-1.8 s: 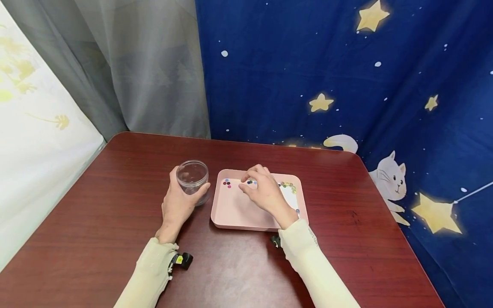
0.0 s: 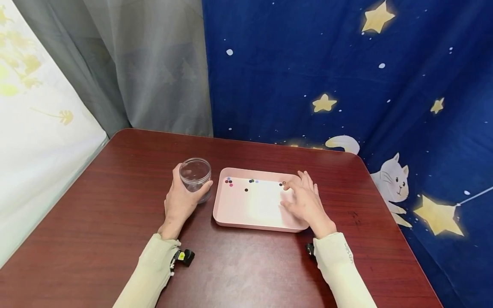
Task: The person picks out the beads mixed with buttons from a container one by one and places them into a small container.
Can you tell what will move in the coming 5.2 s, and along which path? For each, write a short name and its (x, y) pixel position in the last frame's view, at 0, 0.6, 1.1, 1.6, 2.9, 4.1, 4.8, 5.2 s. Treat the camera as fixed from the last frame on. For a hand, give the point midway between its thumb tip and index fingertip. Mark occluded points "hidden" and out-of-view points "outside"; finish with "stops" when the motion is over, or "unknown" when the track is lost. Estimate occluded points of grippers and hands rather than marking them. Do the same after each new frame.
purple-blue bead: hidden hidden hidden hidden (292, 194) (283, 187) (273, 183) (265, 182)
right hand: (279, 198) (289, 207) (298, 210) (297, 211) (288, 199) (278, 188) (267, 185) (259, 185)

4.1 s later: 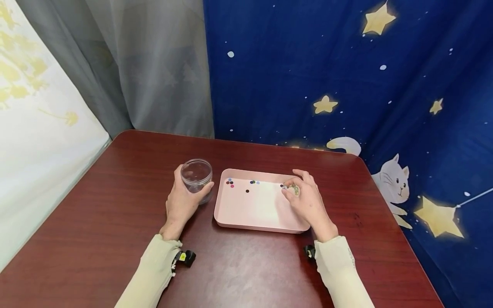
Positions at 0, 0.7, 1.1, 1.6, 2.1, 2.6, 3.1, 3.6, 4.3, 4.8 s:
purple-blue bead: (283, 188) (274, 185) (266, 184) (260, 182) (253, 180) (246, 180) (239, 179) (232, 179) (222, 175) (213, 174)
right hand: (279, 189) (268, 187) (260, 186) (254, 183) (248, 182) (240, 182) (233, 181) (226, 181) (216, 178) (207, 177)

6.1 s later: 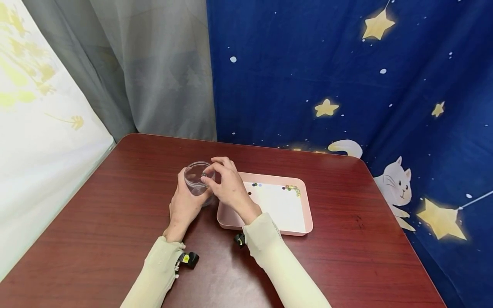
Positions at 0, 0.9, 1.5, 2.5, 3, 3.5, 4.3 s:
right hand: (198, 177) (199, 178) (205, 178) (225, 178) (245, 177) (273, 190) (291, 197)

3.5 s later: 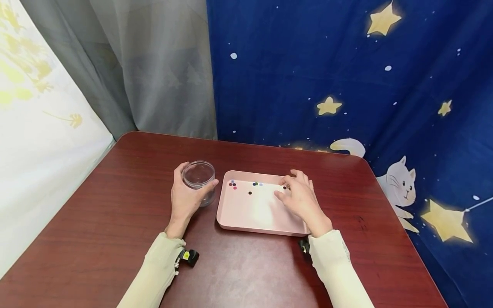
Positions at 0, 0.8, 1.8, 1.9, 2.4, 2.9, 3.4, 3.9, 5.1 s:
pale translucent bead: (299, 196) (299, 196) (299, 196) (299, 196) (300, 198) (299, 198) (293, 194) (283, 186) (266, 176)
right hand: (273, 190) (292, 197) (296, 199) (296, 198) (295, 201) (295, 203) (289, 197) (279, 188) (261, 179)

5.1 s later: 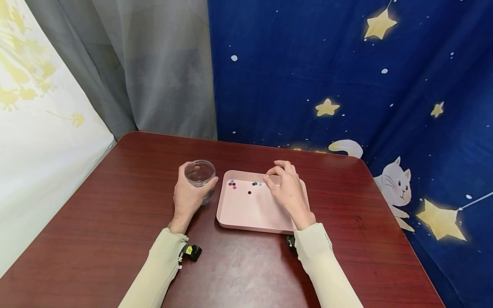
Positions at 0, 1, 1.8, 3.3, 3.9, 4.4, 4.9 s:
pale translucent bead: (266, 175) (249, 174) (239, 174) (216, 173) (210, 171) (205, 170) hidden
right hand: (261, 178) (244, 176) (234, 176) (210, 175) (203, 172) (198, 171) (198, 172)

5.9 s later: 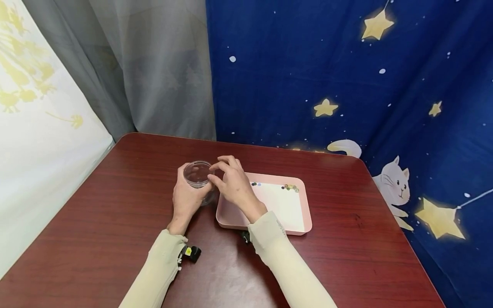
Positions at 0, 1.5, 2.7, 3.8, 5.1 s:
right hand: (204, 174) (242, 181) (265, 184) (279, 189) (289, 189)

